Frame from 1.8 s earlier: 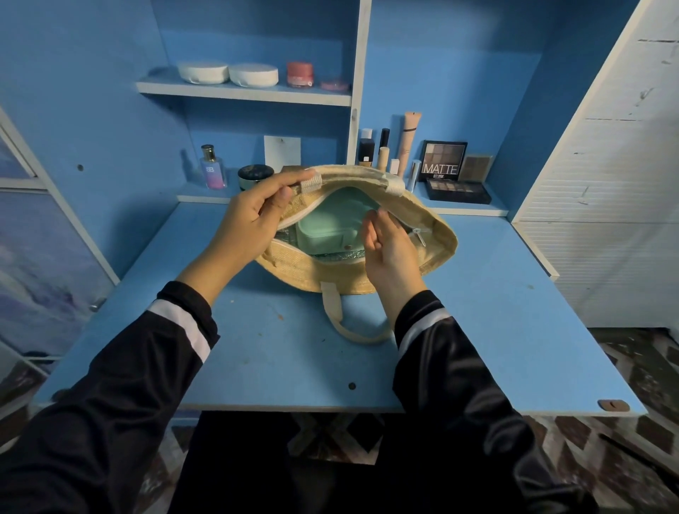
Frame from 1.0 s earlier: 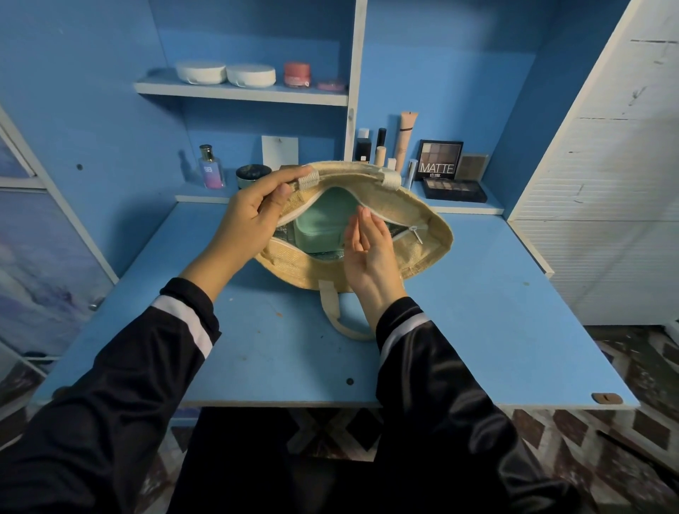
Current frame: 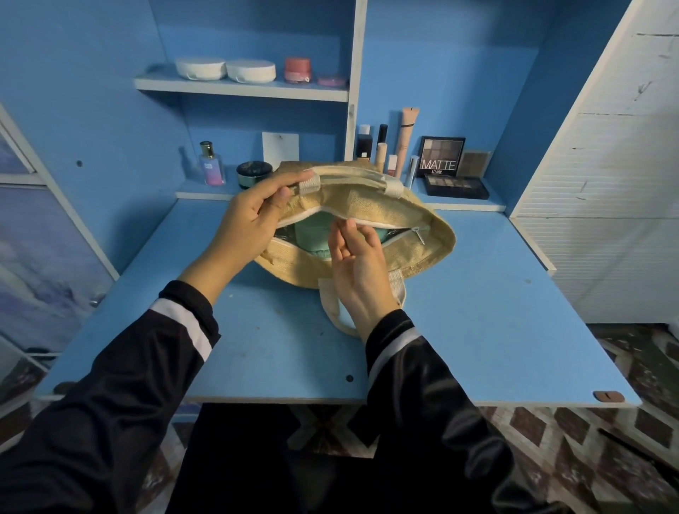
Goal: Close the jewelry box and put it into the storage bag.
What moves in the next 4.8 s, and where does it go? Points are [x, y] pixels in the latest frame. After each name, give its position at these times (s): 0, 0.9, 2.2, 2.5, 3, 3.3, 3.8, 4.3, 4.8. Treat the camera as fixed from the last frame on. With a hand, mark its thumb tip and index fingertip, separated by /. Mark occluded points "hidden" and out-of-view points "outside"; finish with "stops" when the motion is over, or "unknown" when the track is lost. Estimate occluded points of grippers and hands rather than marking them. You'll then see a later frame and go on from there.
beige zippered tote bag: [354, 225] [351, 229] [348, 231] [340, 230] [335, 230] [332, 231] [311, 213] [306, 207] [304, 209]
left hand: [288, 189]/[309, 176] [289, 202]/[300, 180] [285, 210]/[287, 187] [273, 194]/[274, 179] [265, 200]/[266, 192] [309, 222]/[282, 184] [380, 242]/[372, 202] [387, 226]/[378, 214] [378, 223]/[377, 212]
right hand: [345, 223]/[350, 226] [356, 261]/[352, 252] [391, 250]/[387, 240] [439, 245]/[437, 216] [435, 261]/[420, 227] [435, 256]/[427, 221] [421, 227]/[409, 197] [419, 219]/[408, 193] [417, 218]/[408, 191]

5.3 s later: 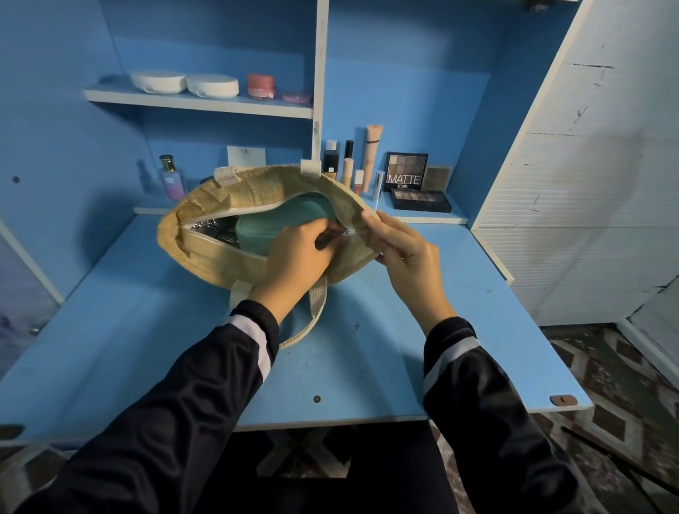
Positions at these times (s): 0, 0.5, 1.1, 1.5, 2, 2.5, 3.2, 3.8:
left hand: [346, 236]/[342, 231] [336, 239]/[337, 232] [331, 244]/[333, 235] [330, 246]/[332, 228] [334, 247]/[340, 227] [336, 246]/[343, 234] [319, 242]/[320, 236] [303, 250]/[303, 243]
right hand: [382, 239]/[366, 215] [364, 241]/[364, 215] [348, 260]/[347, 223] [356, 253]/[346, 225] [356, 254]/[350, 224] [358, 246]/[353, 234] [361, 237]/[354, 235] [360, 244]/[361, 234]

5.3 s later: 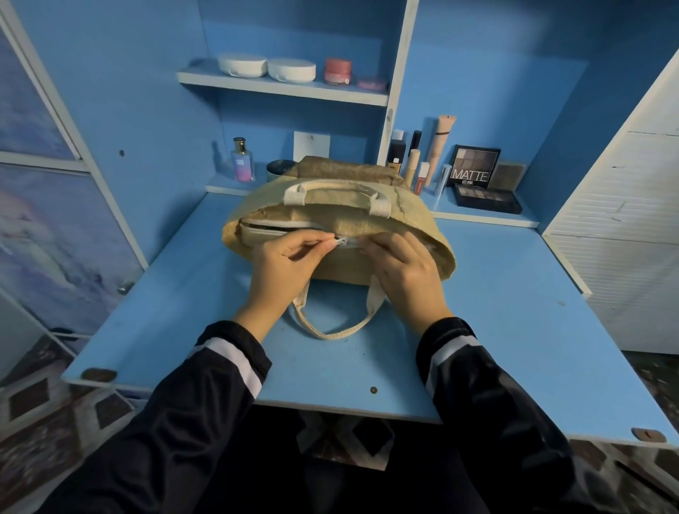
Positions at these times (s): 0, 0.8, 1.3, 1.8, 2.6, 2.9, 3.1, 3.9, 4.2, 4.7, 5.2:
beige zippered tote bag: [339, 225] [336, 220] [334, 220] [336, 218] [346, 212] [349, 215] [353, 212] [359, 187] [361, 184] [367, 197] [374, 208]
left hand: [330, 244]/[330, 234] [280, 228]/[275, 217] [276, 224]/[271, 214] [248, 217]/[242, 207] [236, 202]/[228, 198] [231, 202]/[225, 203] [232, 203]/[227, 198] [276, 190]/[256, 142] [275, 185]/[254, 140] [271, 169]/[258, 132] [294, 149]/[272, 113]
right hand: [372, 245]/[368, 235] [378, 228]/[374, 223] [365, 230]/[369, 221] [370, 224]/[371, 220] [384, 213]/[385, 211] [384, 216]/[383, 212] [390, 209]/[390, 207] [458, 209]/[467, 185] [442, 224]/[475, 179] [466, 195]/[492, 158] [476, 156]/[493, 134]

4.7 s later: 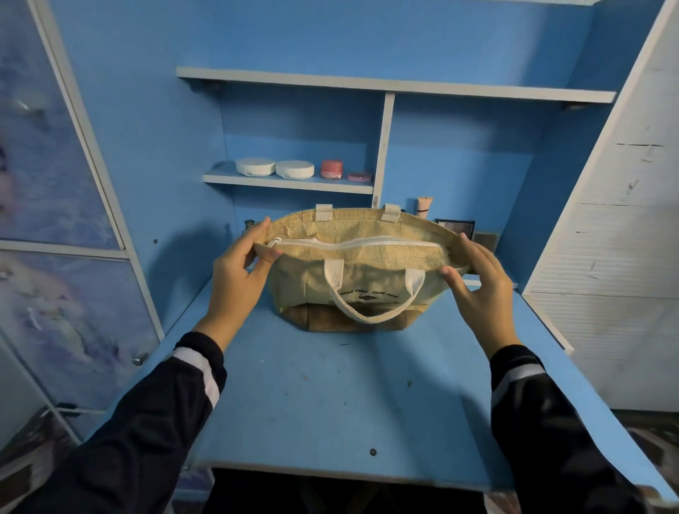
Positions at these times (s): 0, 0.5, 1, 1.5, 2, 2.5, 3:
beige zippered tote bag: [359, 270] [366, 279] [365, 273] [366, 267] [366, 270] [389, 273] [458, 272]
left hand: [279, 251]/[268, 222] [298, 235]/[280, 207] [321, 229]/[280, 195] [324, 221]/[292, 189] [331, 257]/[288, 216] [358, 259]/[315, 220] [431, 260]/[389, 221]
right hand: [441, 267]/[459, 236] [445, 235]/[458, 216] [411, 251]/[450, 214] [408, 231]/[445, 200] [404, 259]/[440, 225] [432, 266]/[467, 235] [502, 271]/[538, 243]

